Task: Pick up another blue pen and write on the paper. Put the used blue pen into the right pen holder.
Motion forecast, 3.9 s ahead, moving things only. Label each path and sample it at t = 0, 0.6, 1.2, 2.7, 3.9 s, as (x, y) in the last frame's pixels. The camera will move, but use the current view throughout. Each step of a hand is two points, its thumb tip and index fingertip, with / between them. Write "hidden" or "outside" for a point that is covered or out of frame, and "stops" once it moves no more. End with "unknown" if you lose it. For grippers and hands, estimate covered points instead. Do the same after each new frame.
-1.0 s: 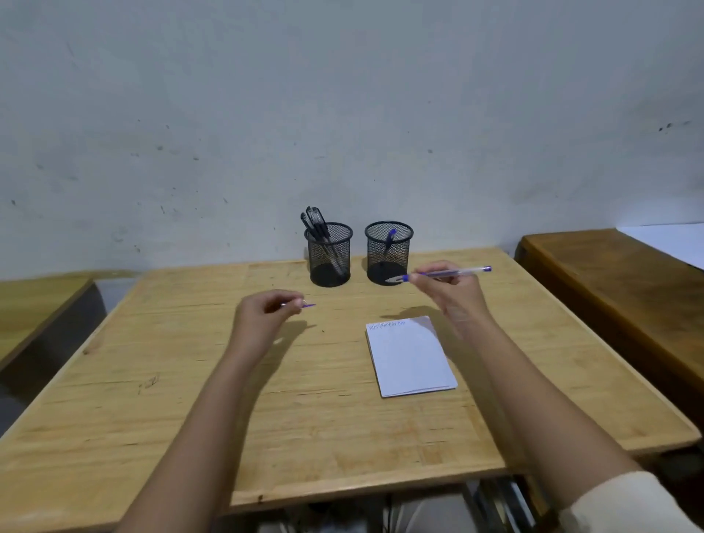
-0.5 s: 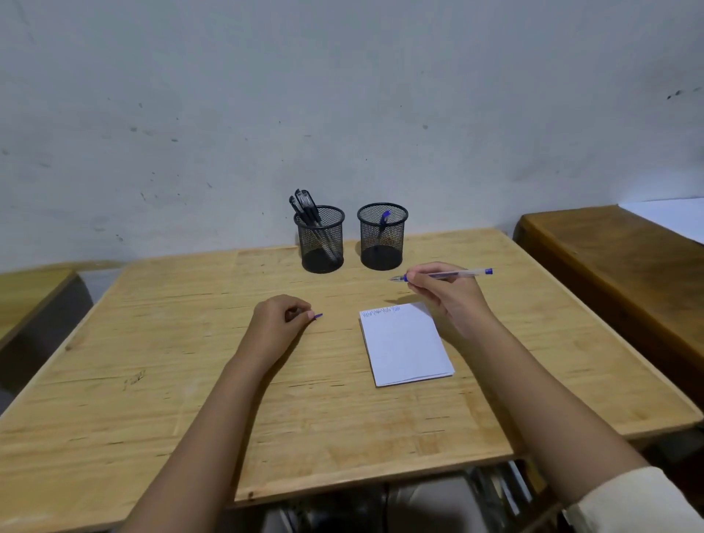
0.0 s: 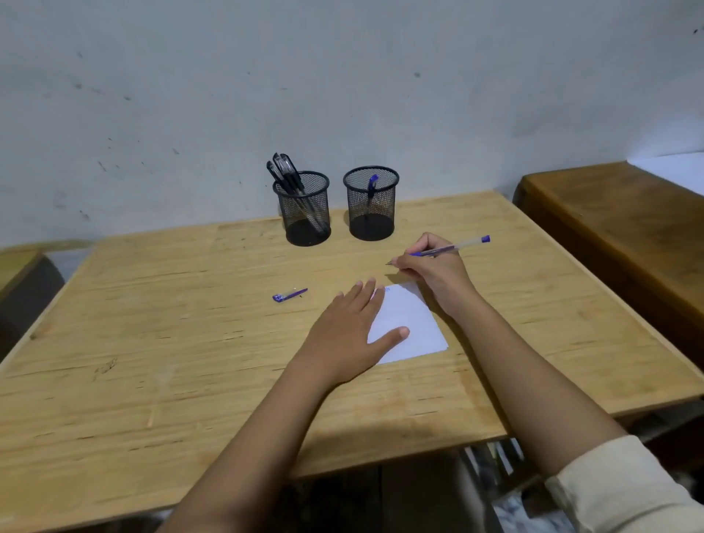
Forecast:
blue pen with clear barrel: (440, 251) (425, 253) (424, 251) (437, 249) (389, 257)
blue pen cap: (289, 295) (289, 295) (289, 295) (289, 295) (319, 279)
left hand: (403, 326)/(383, 281) (403, 326)/(383, 282) (402, 326)/(382, 283) (401, 326)/(381, 281) (337, 283)/(333, 271)
right hand: (392, 262)/(411, 258) (389, 275)/(406, 271) (391, 276)/(410, 270) (401, 251)/(399, 242) (351, 269)/(350, 263)

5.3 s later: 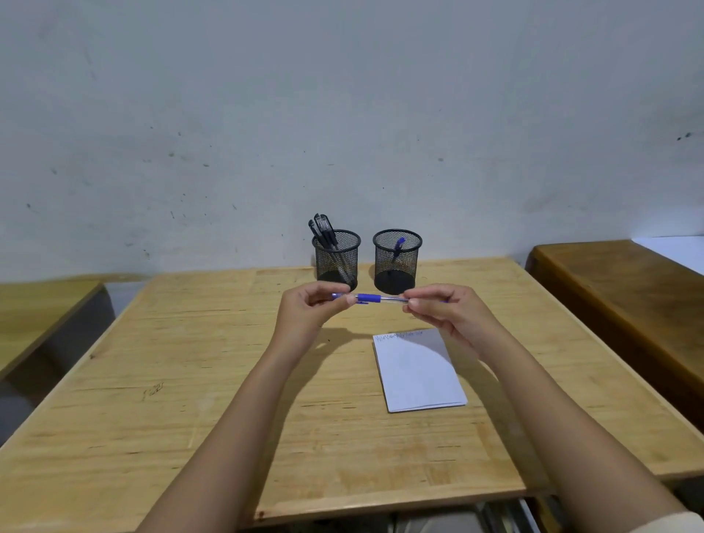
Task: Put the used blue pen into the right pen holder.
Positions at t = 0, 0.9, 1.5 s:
blue pen with clear barrel: (396, 299) (458, 210) (410, 250)
blue pen cap: (347, 298) (489, 180) (424, 235)
left hand: (355, 298)/(351, 288) (402, 240)/(370, 227) (397, 244)/(373, 230)
right hand: (410, 306)/(405, 293) (439, 218)/(447, 212) (407, 238)/(410, 233)

